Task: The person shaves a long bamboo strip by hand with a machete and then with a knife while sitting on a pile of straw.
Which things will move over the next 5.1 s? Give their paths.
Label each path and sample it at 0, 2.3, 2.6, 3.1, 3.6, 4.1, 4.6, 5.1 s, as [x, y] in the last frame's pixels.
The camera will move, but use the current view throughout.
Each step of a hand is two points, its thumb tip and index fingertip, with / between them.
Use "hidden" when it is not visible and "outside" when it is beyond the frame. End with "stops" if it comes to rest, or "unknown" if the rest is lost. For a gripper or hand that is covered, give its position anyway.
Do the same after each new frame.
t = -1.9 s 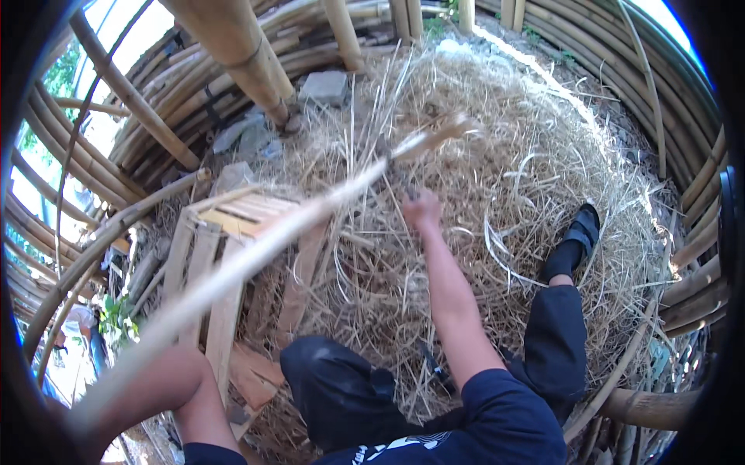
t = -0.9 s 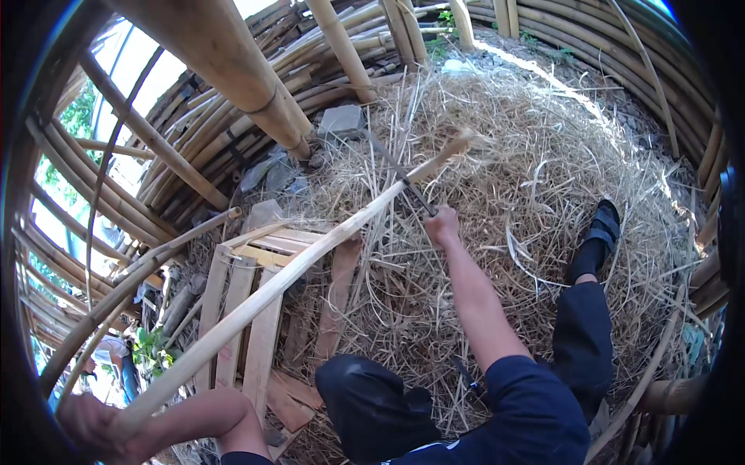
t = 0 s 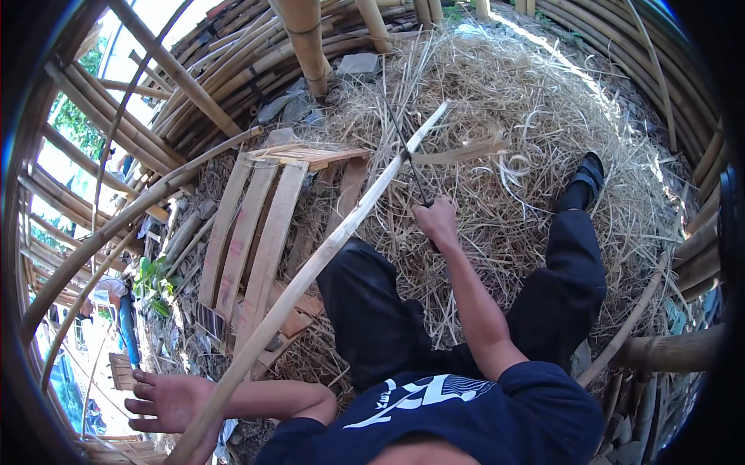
long pale bamboo strip: [312, 267] [266, 271] [271, 284] [280, 268] [298, 261] [296, 215] [269, 162] [236, 179]
machete with black handle: [409, 159] [382, 194] [396, 192] [378, 188] [407, 177] [404, 168] [382, 160] [327, 152]
left hand: outside/[124, 417] [107, 398]/[121, 352] [132, 395]/[181, 375] [130, 393]/[192, 357] [131, 366]/[204, 345] [78, 298]/[161, 287] [63, 161]/[154, 193] [67, 162]/[156, 188]
right hand: [416, 208]/[424, 214] [422, 245]/[429, 239] [431, 247]/[437, 248] [423, 255]/[429, 254] [428, 243]/[436, 242] [423, 241]/[434, 241] [415, 253]/[423, 254] [417, 239]/[425, 234]

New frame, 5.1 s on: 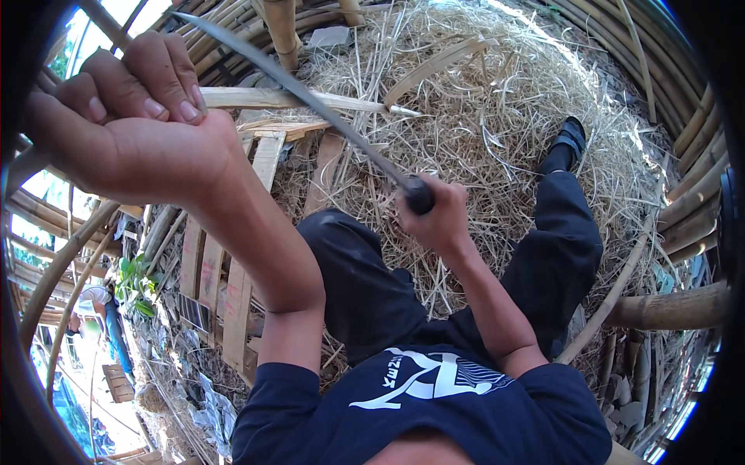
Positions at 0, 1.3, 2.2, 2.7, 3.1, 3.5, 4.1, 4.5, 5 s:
long pale bamboo strip: [244, 98] [344, 98] [328, 91] [328, 77] [318, 72] [303, 81] [314, 89] [319, 77] [309, 84]
machete with black handle: [320, 110] [423, 132] [418, 145] [411, 131] [420, 132] [410, 138] [406, 146] [414, 128] [339, 99]
right hand: [416, 198]/[424, 193] [444, 199]/[451, 200] [434, 186]/[437, 186] [423, 193]/[429, 198] [419, 198]/[425, 200] [419, 196]/[423, 200] [419, 181]/[423, 181] [422, 190]/[426, 191] [392, 171]/[394, 168]

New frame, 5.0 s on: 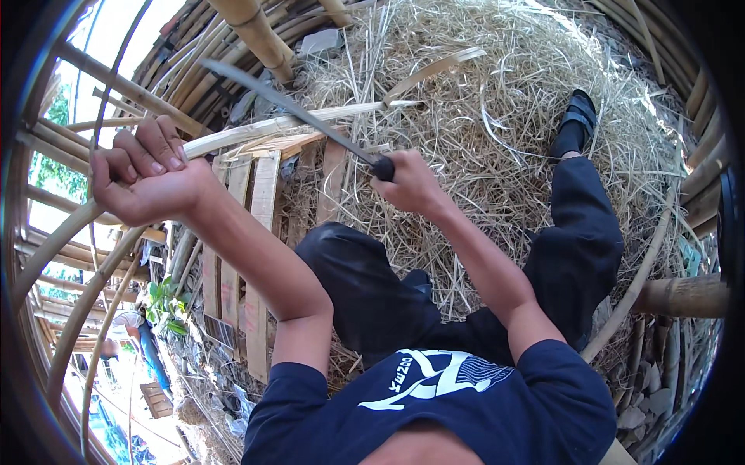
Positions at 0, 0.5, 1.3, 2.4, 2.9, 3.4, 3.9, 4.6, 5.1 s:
long pale bamboo strip: [244, 131] [245, 134] [245, 140] [205, 169] [246, 134] [255, 129] [257, 123] [251, 135] [246, 143]
machete with black handle: [309, 119] [406, 132] [278, 131] [360, 140] [241, 140] [402, 130] [278, 110] [400, 129] [290, 129]
left hand: [91, 160]/[128, 184] [94, 167]/[132, 190] [87, 179]/[130, 201] [30, 236]/[60, 268] [74, 158]/[115, 188] [88, 162]/[135, 189] [80, 156]/[129, 159] [92, 175]/[134, 184] [91, 189]/[129, 203]
right hand: [376, 181]/[379, 177] [423, 181]/[428, 184] [372, 174]/[374, 171] [393, 223]/[400, 228] [344, 196]/[356, 194] [410, 191]/[412, 192] [360, 175]/[368, 174] [402, 184]/[407, 187] [380, 171]/[384, 168]

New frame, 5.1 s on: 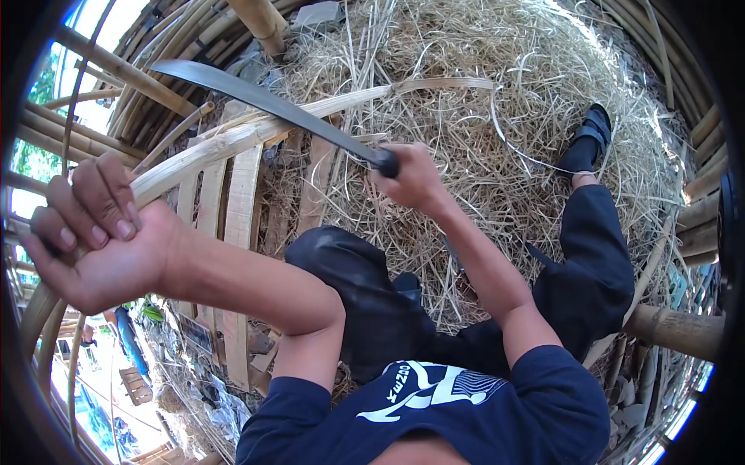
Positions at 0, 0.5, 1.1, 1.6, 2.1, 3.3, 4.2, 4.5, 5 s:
long pale bamboo strip: [227, 143] [225, 172] [199, 273] [199, 254] [200, 240] [202, 231] [239, 169] [277, 145] [265, 143]
machete with black handle: [285, 110] [413, 129] [393, 165] [340, 176] [391, 173] [245, 163] [294, 122] [414, 135] [313, 110]
left hand: [29, 229]/[73, 244] [38, 260]/[81, 275] unknown
right hand: [387, 169]/[391, 165] [411, 190]/[416, 192] [430, 240]/[439, 240] [411, 259]/[416, 251] [431, 243]/[436, 238] [356, 211]/[361, 200] [378, 202]/[387, 199] [430, 179]/[435, 184] [383, 189]/[387, 186]

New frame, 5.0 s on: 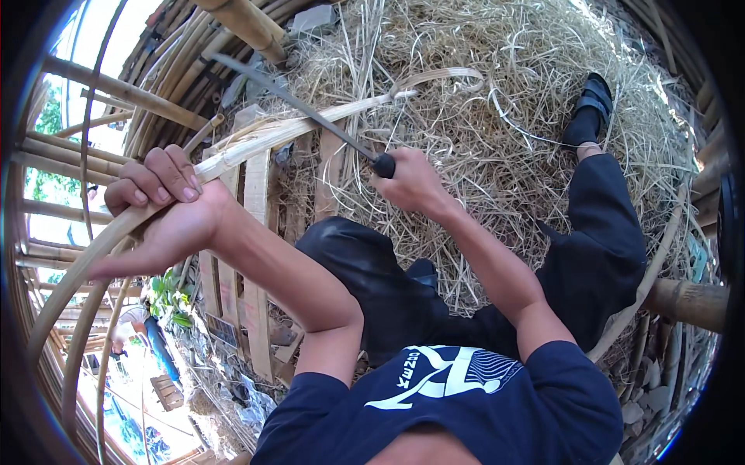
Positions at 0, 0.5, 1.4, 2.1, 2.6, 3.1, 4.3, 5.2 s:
long pale bamboo strip: [254, 144] [245, 144] [247, 152] [243, 210] [236, 202] [205, 164] [226, 78] [202, 95]
machete with black handle: [309, 112] [411, 119] [418, 118] [299, 161] [416, 130] [410, 117] [417, 109] [289, 78]
left hand: [85, 260]/[144, 198] [103, 220]/[156, 194] [116, 208]/[159, 212] [103, 278]/[140, 300] [110, 258]/[144, 271] [78, 230]/[130, 210] [70, 100]/[95, 105] [68, 92]/[95, 105]
right hand: [383, 178]/[388, 175] [424, 172]/[429, 176] [445, 173]/[454, 174] [390, 195]/[397, 187] [433, 185]/[437, 188] [437, 165]/[444, 139] [430, 134]/[443, 129] [346, 116]/[357, 102]

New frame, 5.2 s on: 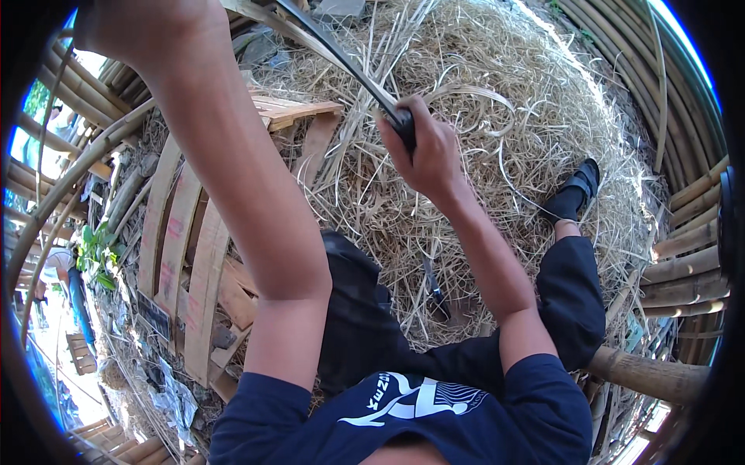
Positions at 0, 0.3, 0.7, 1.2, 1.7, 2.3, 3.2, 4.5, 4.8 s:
long pale bamboo strip: [274, 21] [263, 35] [240, 47] [268, 46] [246, 55] [255, 70] [262, 65] [283, 82] [277, 84]
machete with black handle: [338, 56] [432, 145] [416, 130] [439, 152] [430, 140] [444, 168] [441, 159] [449, 156] [447, 170]
right hand: [382, 124]/[398, 114] [442, 178]/[456, 183] [426, 170]/[437, 183] [452, 189]/[464, 191] [440, 179]/[451, 192] [453, 196]/[467, 203] [455, 191]/[463, 202] [462, 197]/[462, 202] [440, 210]/[444, 212]

